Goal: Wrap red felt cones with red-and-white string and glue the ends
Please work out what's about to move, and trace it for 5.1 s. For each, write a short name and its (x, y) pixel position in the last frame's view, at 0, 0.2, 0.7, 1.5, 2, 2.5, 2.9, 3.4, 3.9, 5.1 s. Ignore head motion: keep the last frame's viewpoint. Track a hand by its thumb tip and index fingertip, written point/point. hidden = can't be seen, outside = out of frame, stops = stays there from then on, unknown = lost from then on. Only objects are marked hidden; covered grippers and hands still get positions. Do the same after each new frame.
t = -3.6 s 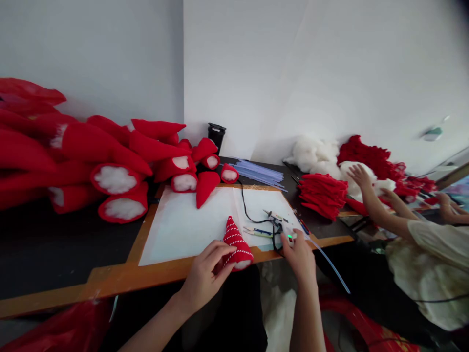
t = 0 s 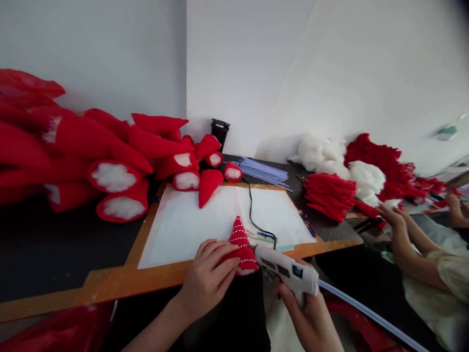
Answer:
white hot glue gun: (287, 271) (286, 268) (278, 257) (277, 247) (270, 243) (269, 235) (263, 235) (263, 233) (288, 221) (295, 227)
small thread snips: (262, 237) (262, 237) (262, 237) (262, 237) (262, 237) (262, 237) (262, 237) (262, 237) (262, 237) (239, 279)
left hand: (231, 264)/(240, 263) (231, 264)/(241, 263) (231, 265)/(240, 263) (231, 264)/(240, 263) (231, 264)/(240, 263) (231, 264)/(240, 263) (231, 263)/(240, 262) (231, 263)/(241, 261) (229, 262)/(238, 258) (223, 273)/(228, 274)
right hand: (282, 284)/(286, 267) (280, 282)/(281, 269) (274, 273)/(273, 256) (274, 261)/(273, 256) (269, 254)/(269, 244) (267, 246)/(269, 245) (262, 244)/(264, 239) (262, 243)/(265, 246) (285, 217)/(290, 220) (239, 273)/(232, 291)

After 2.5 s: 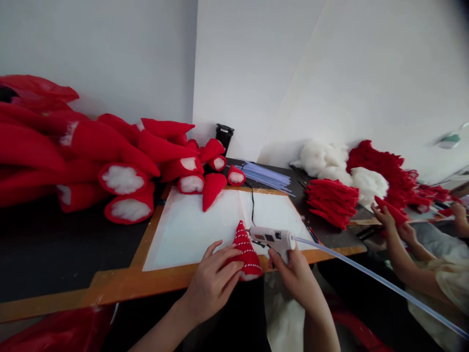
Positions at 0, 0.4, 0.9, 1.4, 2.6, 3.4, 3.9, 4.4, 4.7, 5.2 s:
white hot glue gun: (273, 241) (268, 240) (267, 238) (292, 227) (299, 233) (299, 233) (299, 233) (300, 224) (331, 222) (322, 292)
small thread snips: (266, 241) (266, 241) (266, 241) (266, 241) (243, 284) (274, 280) (265, 238) (269, 242) stops
left hand: (235, 268)/(244, 268) (235, 268)/(244, 266) (235, 267)/(244, 266) (233, 266)/(242, 263) (227, 278)/(233, 279) (244, 316)/(251, 325) unknown
right hand: (271, 251)/(272, 250) (265, 249)/(268, 244) (266, 248)/(268, 251) (288, 223)/(293, 226) (244, 278)/(235, 297) (277, 270)/(263, 274) (271, 239)/(267, 233) (300, 233)/(302, 235) (323, 241)/(323, 240) (312, 309)/(307, 285)

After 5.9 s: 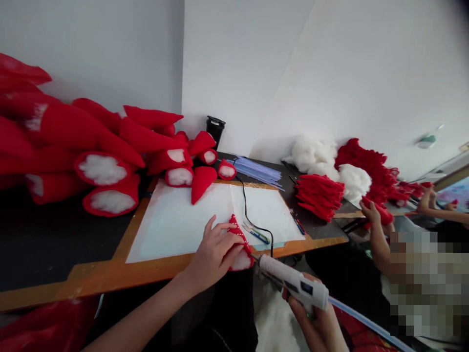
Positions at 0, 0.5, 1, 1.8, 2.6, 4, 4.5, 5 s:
red felt cone wrapped with striped string: (238, 243) (238, 244) (236, 243) (235, 241) (233, 245) (230, 243) stops
white hot glue gun: (295, 284) (298, 279) (289, 227) (294, 232) stops
left hand: (238, 244)/(243, 247) (237, 244)/(242, 248) (234, 247)/(239, 247) (243, 254)/(252, 257) (228, 254)/(238, 252) (224, 261)/(226, 253) (224, 254)/(234, 249) (218, 264)/(226, 247)
right hand: (290, 297)/(293, 279) (296, 293)/(299, 275) (286, 229)/(290, 232) (250, 258)/(247, 249) (246, 255)/(242, 253) (240, 261)/(233, 254) stops

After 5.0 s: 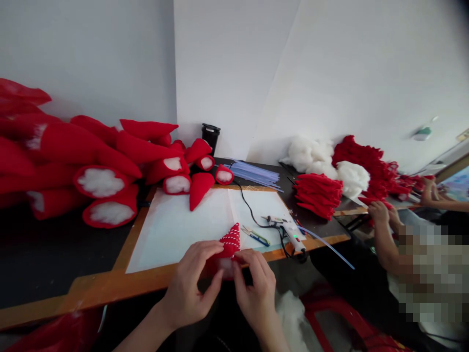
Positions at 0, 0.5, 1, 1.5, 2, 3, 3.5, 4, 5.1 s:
red felt cone wrapped with striped string: (227, 250) (225, 248) (225, 246) (226, 247) (226, 248) (203, 237) (204, 229) (199, 234) (199, 231)
left hand: (217, 269)/(224, 251) (218, 263)/(216, 248) (211, 269)/(218, 258) (212, 262)/(220, 259) (212, 262)/(215, 257) (189, 248)/(182, 224) (197, 229)/(192, 228) (179, 239)/(176, 241) (188, 253)/(182, 258)
right hand: (240, 265)/(233, 260) (232, 261)/(232, 251) (233, 262)/(221, 260) (231, 259)/(220, 259) (229, 268)/(225, 251) (206, 269)/(219, 239) (203, 258)/(213, 235) (223, 243)/(236, 225) (207, 247)/(216, 224)

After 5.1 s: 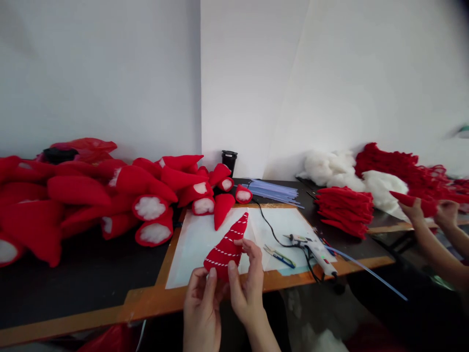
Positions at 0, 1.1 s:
left hand: (219, 269)/(212, 275) (228, 275)/(224, 273)
right hand: (235, 264)/(242, 242) (234, 262)/(249, 230)

